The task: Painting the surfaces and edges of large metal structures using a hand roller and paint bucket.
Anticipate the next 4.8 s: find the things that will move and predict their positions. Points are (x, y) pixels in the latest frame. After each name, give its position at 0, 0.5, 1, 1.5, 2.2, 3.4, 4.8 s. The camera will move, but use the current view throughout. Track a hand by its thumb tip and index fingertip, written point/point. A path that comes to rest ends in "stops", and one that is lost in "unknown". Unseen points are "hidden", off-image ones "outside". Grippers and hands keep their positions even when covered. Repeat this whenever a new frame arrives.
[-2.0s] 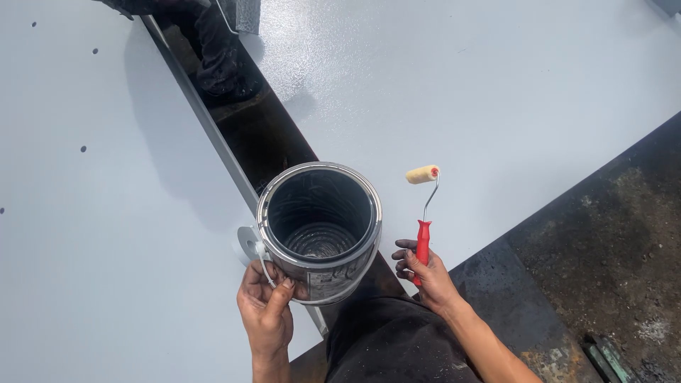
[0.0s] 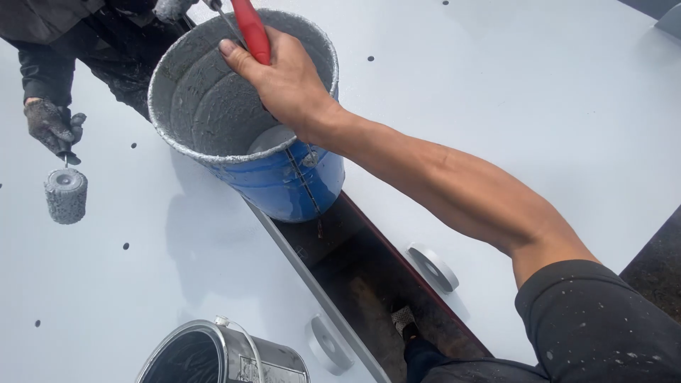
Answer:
small silver paint can: hidden hidden outside outside (488, 380) stops
red-handled paint roller: (240, 9) (489, 193) (611, 283) (672, 328) outside (668, 359) outside
large blue paint bucket: (255, 117) (494, 231) outside (629, 327) (609, 358) outside outside
right hand: (223, 52)/(239, 68) (543, 92)/(528, 116) outside (669, 348)/(673, 351) outside outside outside

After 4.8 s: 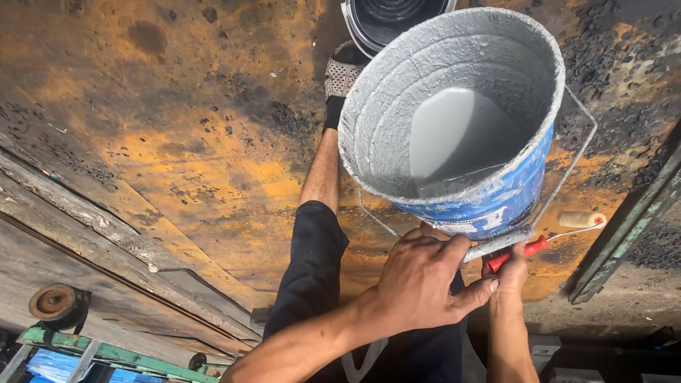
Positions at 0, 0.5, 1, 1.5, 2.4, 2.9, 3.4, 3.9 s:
red-handled paint roller: (544, 242) (528, 267) (526, 272) (528, 270) (536, 279) (535, 272) (566, 190) hidden
large blue paint bucket: (452, 122) (435, 123) (433, 121) (433, 116) (436, 126) (437, 124) (448, 140) (456, 157)
left hand: (493, 287)/(460, 257) (468, 275)/(438, 248) (461, 265)/(434, 240) (468, 272)/(436, 244) (471, 274)/(441, 250) (479, 278)/(443, 256) (488, 323)/(447, 301) (499, 336)/(453, 311)
right hand: (525, 237)/(508, 227) (510, 262)/(491, 245) (508, 268)/(479, 253) (510, 269)/(481, 255) (517, 278)/(491, 263) (514, 269)/(490, 253) (502, 227)/(490, 219) (490, 214)/(479, 211)

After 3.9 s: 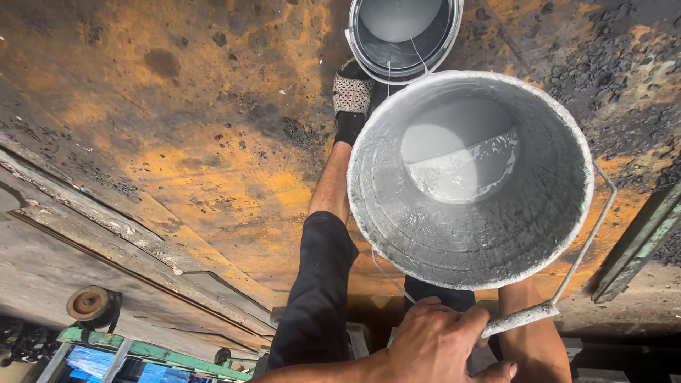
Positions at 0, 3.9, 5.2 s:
small silver paint can: (404, 30) (404, 30) (380, 69)
red-handled paint roller: hidden outside (459, 256)
right hand: (506, 229)/(495, 225) outside (445, 265)/(443, 252)

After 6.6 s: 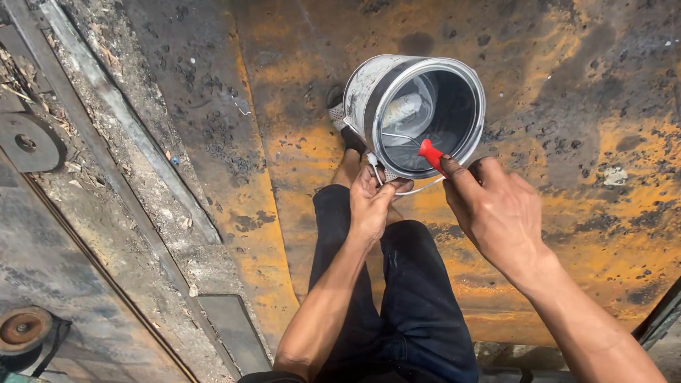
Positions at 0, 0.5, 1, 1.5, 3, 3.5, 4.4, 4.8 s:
small silver paint can: (415, 115) (320, 122) (262, 98) (248, 78) (236, 54) (229, 51) stops
red-handled paint roller: (424, 147) (294, 117) (242, 97) (234, 86) (234, 73) (237, 77) (275, 82) (253, 79)
left hand: (392, 183)/(391, 171) (296, 184)/(294, 168) (239, 164)/(238, 147) (233, 153)/(233, 132) (239, 92)/(240, 80) (166, 121)/(175, 117) (52, 129)/(54, 130) (54, 136)/(67, 131)
right hand: (450, 187)/(443, 154) (314, 149)/(303, 125) (258, 130)/(251, 113) (249, 115)/(244, 100) (241, 93)/(248, 86) (240, 96)/(249, 90) (280, 102)/(279, 104) (254, 104)/(255, 104)

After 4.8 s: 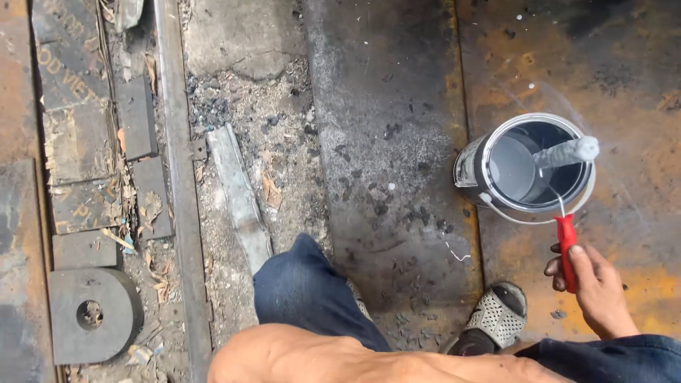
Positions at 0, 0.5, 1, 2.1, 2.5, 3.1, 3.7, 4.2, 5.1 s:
red-handled paint roller: (564, 216) (559, 236) (559, 237) outside outside outside outside outside outside
left hand: (503, 347)/(548, 326) (373, 181)/(397, 179) (388, 173)/(397, 159) (435, 274)/(423, 257) (411, 288)/(403, 270) (425, 300)/(417, 278) (429, 287)/(421, 263) (432, 280)/(423, 254) (453, 266)/(428, 242)
right hand: (578, 257)/(557, 259) (573, 269)/(561, 277) (567, 269)/(556, 274) (407, 29)/(417, 7) (484, 2)/outside outside outside outside outside

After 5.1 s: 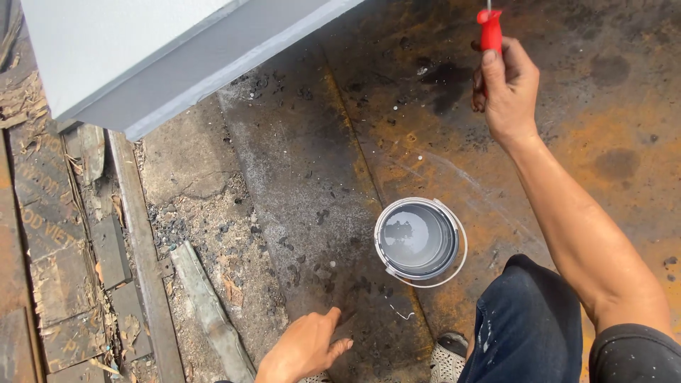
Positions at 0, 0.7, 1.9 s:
red-handled paint roller: (490, 16) (443, 53) (247, 163)
left hand: (349, 345)/(330, 325) (358, 351)/(337, 327) outside
right hand: (488, 52)/(477, 51) (447, 82)/(437, 80) (232, 192)/(224, 199)

